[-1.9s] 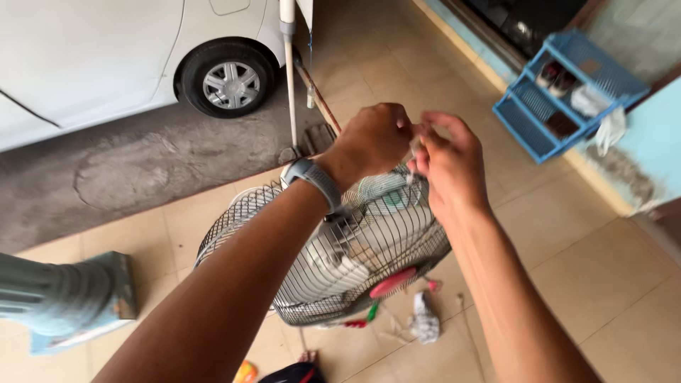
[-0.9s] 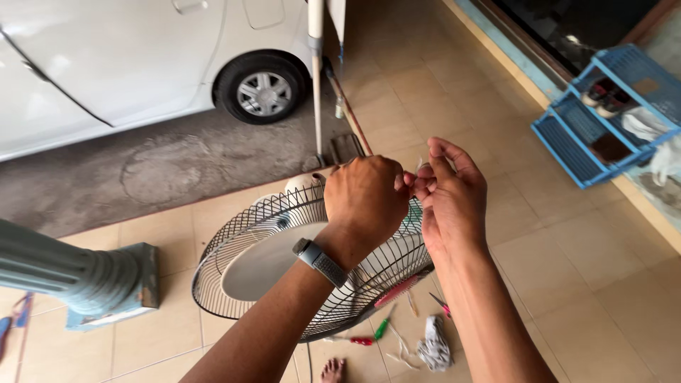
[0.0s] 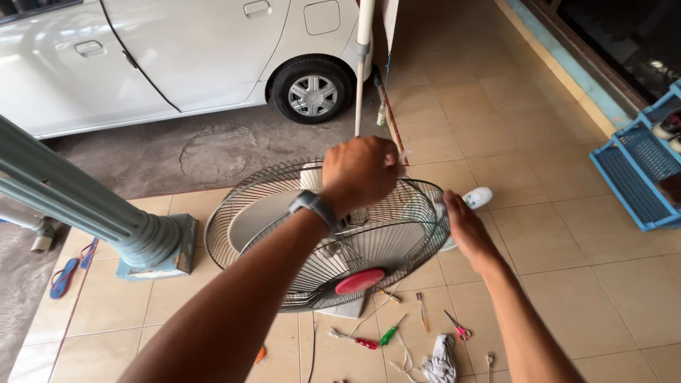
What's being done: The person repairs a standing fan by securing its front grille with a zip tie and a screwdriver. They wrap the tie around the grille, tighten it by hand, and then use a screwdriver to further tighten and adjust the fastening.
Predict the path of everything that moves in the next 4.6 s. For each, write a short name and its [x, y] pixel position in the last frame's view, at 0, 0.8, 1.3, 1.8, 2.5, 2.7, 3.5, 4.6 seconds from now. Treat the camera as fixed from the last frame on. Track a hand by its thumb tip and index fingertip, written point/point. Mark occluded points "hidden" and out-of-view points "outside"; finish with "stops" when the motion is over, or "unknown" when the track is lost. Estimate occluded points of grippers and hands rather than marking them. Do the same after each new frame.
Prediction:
standing fan with wire grille and red cap: [330, 236] [328, 241] [325, 234] [315, 231] [337, 240] [335, 240] [323, 242] [327, 245]
white zip tie: [404, 156] [418, 156] [419, 161] [409, 146] [413, 152] [415, 153] [417, 159] [430, 175]
left hand: [398, 166]/[395, 167] [403, 172]/[397, 171] [398, 183]/[397, 179] [393, 166]/[389, 162] [408, 177]/[402, 175] [411, 178]/[405, 176] [409, 187]/[407, 182] [409, 190]/[409, 186]
right hand: [449, 192]/[446, 189] [453, 228]/[449, 222] [453, 233]/[442, 231] [445, 245]/[429, 246] [438, 267]/[435, 262] [434, 263]/[420, 258] [455, 209]/[454, 220] [421, 179]/[422, 185]

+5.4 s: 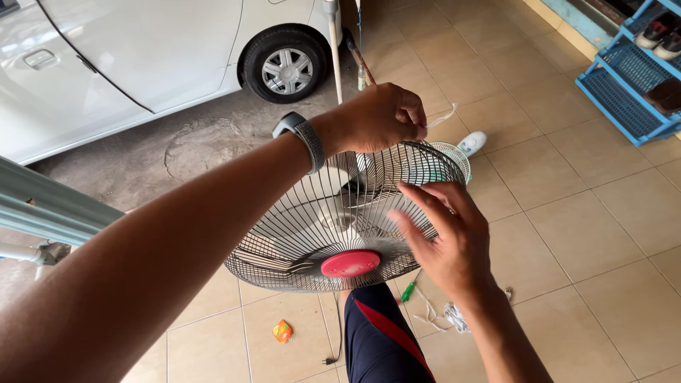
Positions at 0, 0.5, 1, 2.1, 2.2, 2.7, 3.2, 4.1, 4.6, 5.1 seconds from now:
standing fan with wire grille and red cap: [346, 215] [355, 220] [358, 218] [361, 216] [360, 214] [358, 207] [363, 213] [353, 209] stops
white zip tie: [442, 116] [444, 115] [436, 141] [430, 117] [431, 116] [449, 131] [445, 135] [434, 128] [432, 111] [405, 165]
left hand: [423, 135]/[418, 131] [426, 131]/[416, 129] [431, 129]/[425, 125] [431, 122]/[426, 121] [433, 122]/[429, 121] [442, 130]/[429, 130] [442, 138]/[433, 130] [434, 128]/[422, 115] [431, 116]/[421, 114] [432, 125]/[421, 121]
right hand: [395, 213]/[406, 184] [446, 184]/[451, 178] [479, 125]/[467, 131] [406, 132]/[405, 128] [409, 132]/[406, 127] [439, 161]/[449, 146] [431, 165]/[439, 154] [420, 157]/[421, 147] [419, 152]/[427, 145] [460, 184]/[412, 169]

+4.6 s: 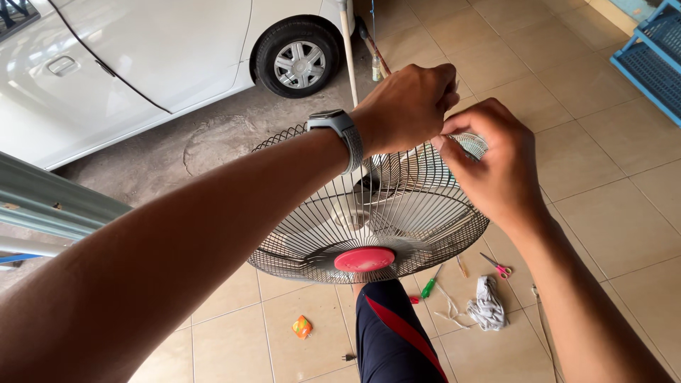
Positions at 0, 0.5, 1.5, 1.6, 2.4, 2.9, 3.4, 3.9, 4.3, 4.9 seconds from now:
standing fan with wire grille and red cap: [365, 204] [363, 203] [364, 202] [365, 203] [369, 200] [365, 197] [362, 200] [361, 196] [362, 197] [372, 182]
white zip tie: [451, 96] [422, 156] [426, 155] [430, 149] [463, 94] [473, 104] [470, 110] [468, 116] [476, 117] [445, 126]
left hand: [450, 101]/[439, 99] [451, 111]/[438, 107] [450, 120]/[451, 111] [454, 111]/[449, 110] [459, 98]/[458, 93] [459, 114]/[465, 103] [473, 130]/[468, 117] [458, 121]/[450, 112] [460, 121]/[453, 112] [430, 125]/[424, 118]
right hand: [437, 141]/[446, 133] [483, 174]/[430, 160] [492, 157]/[449, 156] [506, 169]/[459, 160] [486, 93]/[465, 95] [477, 51]/[423, 26] [425, 47]/[399, 56] [503, 53]/[472, 63] [458, 177]/[459, 141] [496, 169]/[478, 172]

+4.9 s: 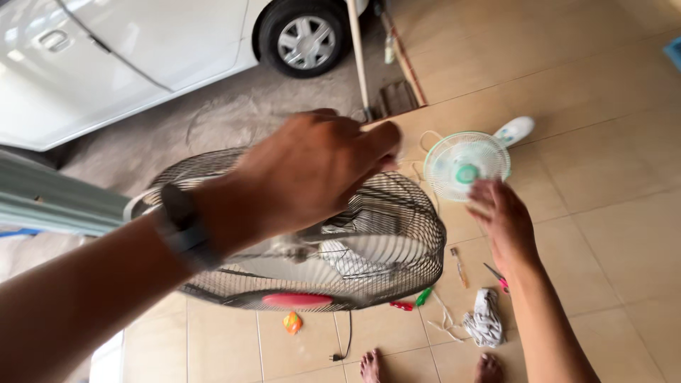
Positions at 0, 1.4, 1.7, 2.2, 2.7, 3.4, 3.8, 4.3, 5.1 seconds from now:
standing fan with wire grille and red cap: [303, 232] [354, 160] [331, 202] [254, 287] [282, 251] [297, 238] [294, 265] [308, 265] [308, 270]
white zip tie: [402, 162] hidden hidden [391, 127] hidden hidden hidden [398, 160] [380, 198]
orange-handled screwdriver: hidden [418, 266] [473, 249] [455, 183] [456, 225] [466, 212] [472, 203] [502, 142] [459, 123]
left hand: [382, 159]/[375, 149] [322, 178]/[340, 163] [307, 179]/[336, 152] [376, 148]/[354, 140] [389, 129]/[368, 126] [407, 126]/[394, 127] [423, 130]/[408, 128] [414, 120]/[400, 129] [404, 131]/[395, 139]
right hand: [495, 189]/[475, 189] [420, 273]/[427, 269] [477, 261]/[484, 258] [477, 200]/[472, 188] [443, 211]/[438, 204] [445, 224]/[438, 218] [480, 202]/[477, 199] [530, 119]/[504, 141] [460, 102]/[446, 122]

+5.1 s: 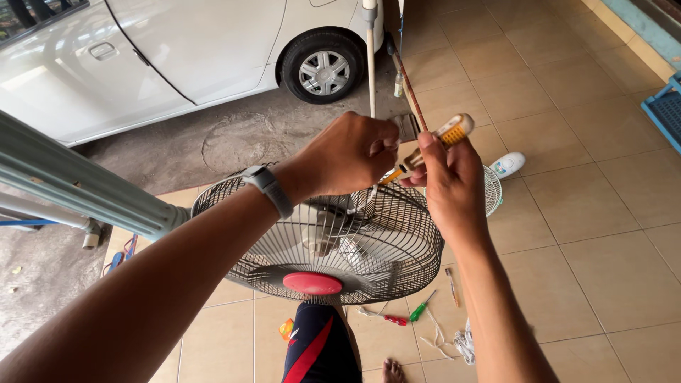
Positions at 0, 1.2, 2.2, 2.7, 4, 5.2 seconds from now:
white zip tie: [372, 194] [384, 181] [376, 175] [375, 179] [379, 177] [374, 175]
orange-handled screwdriver: [426, 151] [404, 137] [462, 140] [403, 183] [416, 155] [448, 173]
left hand: [391, 152]/[385, 157] [365, 171]/[374, 180] [383, 191]/[376, 172] [384, 201]/[376, 173] [379, 186]/[381, 168] [374, 183]/[375, 169]
right hand: [426, 138]/[419, 150] [399, 129]/[397, 154] [436, 154]/[437, 153] [384, 192]/[389, 188] [400, 161]/[406, 161] [419, 172]/[420, 173]

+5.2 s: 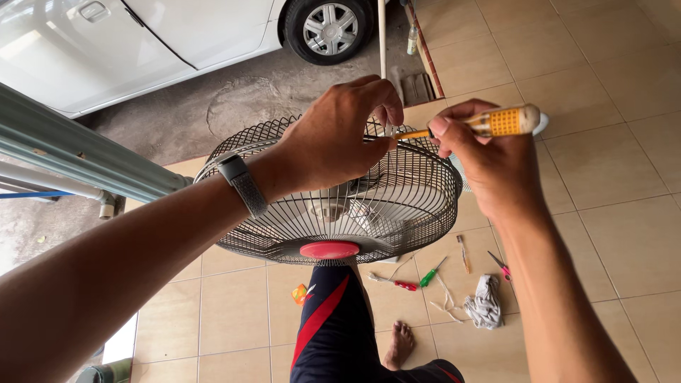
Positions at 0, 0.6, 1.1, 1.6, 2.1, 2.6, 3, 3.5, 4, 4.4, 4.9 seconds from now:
white zip tie: [388, 131] [387, 130] hidden hidden hidden hidden hidden hidden hidden [388, 156] [388, 156]
orange-handled screwdriver: [473, 126] [470, 126] [426, 70] [429, 81] [419, 83] [418, 83] [418, 81] [417, 83] [417, 82] [411, 97] [409, 98]
left hand: [388, 140]/[390, 124] [384, 140]/[391, 121] [385, 142]/[395, 130] [392, 138]/[395, 127] [388, 144]/[389, 140] [390, 163]/[397, 146] [395, 163]/[399, 153] [395, 177]/[401, 163] [402, 164]/[400, 152] [379, 152]/[384, 108] [383, 278]/[359, 214]
right hand: [440, 126]/[440, 128] [441, 121]/[439, 129] [410, 82]/[415, 98] [409, 94]/[413, 114] [402, 91]/[410, 113] [400, 94]/[406, 118] [400, 92]/[411, 113] [401, 96]/[407, 115] [401, 92]/[409, 114] [393, 99]/[409, 112] [390, 99]/[413, 108]

